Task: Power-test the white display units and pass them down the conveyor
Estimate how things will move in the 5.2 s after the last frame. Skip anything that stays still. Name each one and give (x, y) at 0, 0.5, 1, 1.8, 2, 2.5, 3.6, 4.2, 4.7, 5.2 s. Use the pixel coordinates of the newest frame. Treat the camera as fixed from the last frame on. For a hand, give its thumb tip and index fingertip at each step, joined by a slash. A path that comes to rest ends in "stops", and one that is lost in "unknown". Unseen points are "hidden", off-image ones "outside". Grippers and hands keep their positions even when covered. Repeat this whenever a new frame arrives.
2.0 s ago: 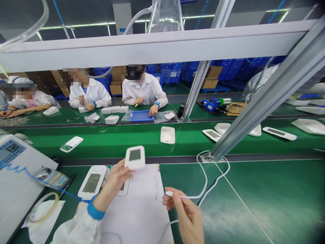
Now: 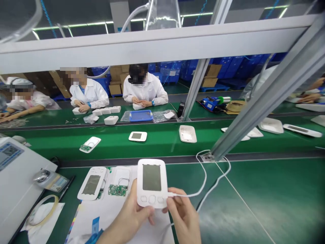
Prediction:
white display unit: (152, 183) (152, 186) (152, 190) (157, 183) (154, 182) (154, 185) (154, 185) (154, 186) (151, 183) (152, 185)
white display unit: (90, 144) (102, 151) (107, 154) (121, 183) stops

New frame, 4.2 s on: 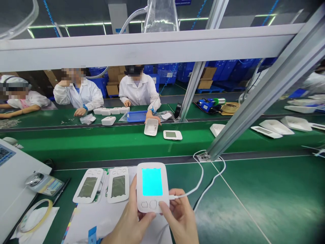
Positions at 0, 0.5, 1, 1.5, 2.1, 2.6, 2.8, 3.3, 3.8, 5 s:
white display unit: (152, 187) (149, 184) (150, 185) (150, 185) (148, 183) (185, 136) stops
white display unit: (118, 185) (118, 185) (118, 185) (118, 185) (118, 185) (118, 187) (117, 196) (149, 181) (150, 182) (150, 187)
white power cable: (201, 182) (201, 181) (201, 182) (201, 183) (195, 184) (197, 186) (197, 185) (201, 188) (203, 190) (201, 182)
left hand: (154, 205)/(135, 176) (147, 194)/(135, 172) (148, 194)/(135, 173) unknown
right hand: (162, 199)/(166, 194) (163, 198)/(163, 191) (164, 198)/(164, 190) (164, 198)/(164, 191) (168, 196)/(162, 194) (168, 196)/(160, 197) (168, 196)/(161, 197) (170, 196)/(165, 197) (169, 197)/(164, 197) (163, 197)/(165, 196)

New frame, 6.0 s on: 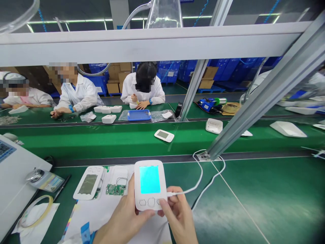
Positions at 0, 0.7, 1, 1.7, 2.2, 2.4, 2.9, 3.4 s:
left hand: (151, 209)/(139, 172) (149, 209)/(140, 173) (149, 209)/(140, 173) (149, 209)/(139, 173) (149, 210)/(139, 173) (149, 211)/(139, 173) (147, 195)/(137, 171) (147, 195)/(137, 172)

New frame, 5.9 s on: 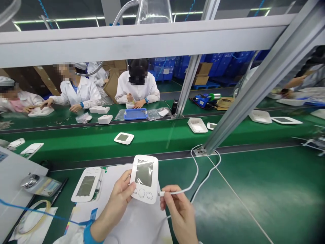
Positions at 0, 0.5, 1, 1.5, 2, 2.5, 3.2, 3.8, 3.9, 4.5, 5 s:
white display unit: (144, 178) (145, 181) (147, 182) stops
left hand: (140, 181)/(141, 171) (145, 192)/(142, 174) (149, 202)/(135, 171) (151, 204)/(138, 172) (150, 203)/(137, 174) (149, 204)/(136, 174) (148, 204)/(137, 175) (148, 205)/(137, 175) stops
right hand: (166, 190)/(162, 193) (166, 191)/(162, 192) (160, 192)/(162, 190) (161, 192)/(161, 190) (159, 193)/(162, 191) stops

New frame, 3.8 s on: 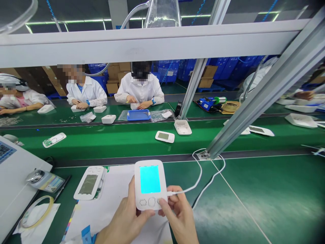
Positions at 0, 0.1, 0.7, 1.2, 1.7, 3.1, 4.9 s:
white display unit: (151, 184) (151, 185) (151, 185) (150, 186) (147, 185) (150, 185) (151, 142)
white display unit: (54, 140) (54, 140) (54, 140) (54, 140) (54, 140) (54, 140) (130, 166)
left hand: (151, 207)/(140, 175) (151, 207)/(141, 175) (151, 209)/(140, 176) (150, 208)/(140, 175) (147, 196)/(139, 175) (140, 196)/(134, 173) (129, 161)/(130, 159)

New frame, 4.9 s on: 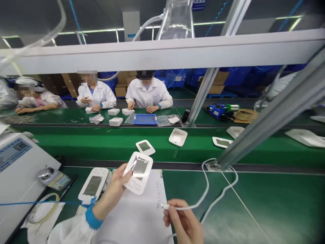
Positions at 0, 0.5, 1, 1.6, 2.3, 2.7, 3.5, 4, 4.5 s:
white display unit: (138, 172) (153, 187) (155, 187) (156, 189) (156, 191) stops
left hand: (135, 166)/(135, 163) (148, 185)/(149, 178) (150, 193)/(148, 181) (157, 213)/(150, 190) (153, 215)/(151, 192) (155, 216)/(151, 195) stops

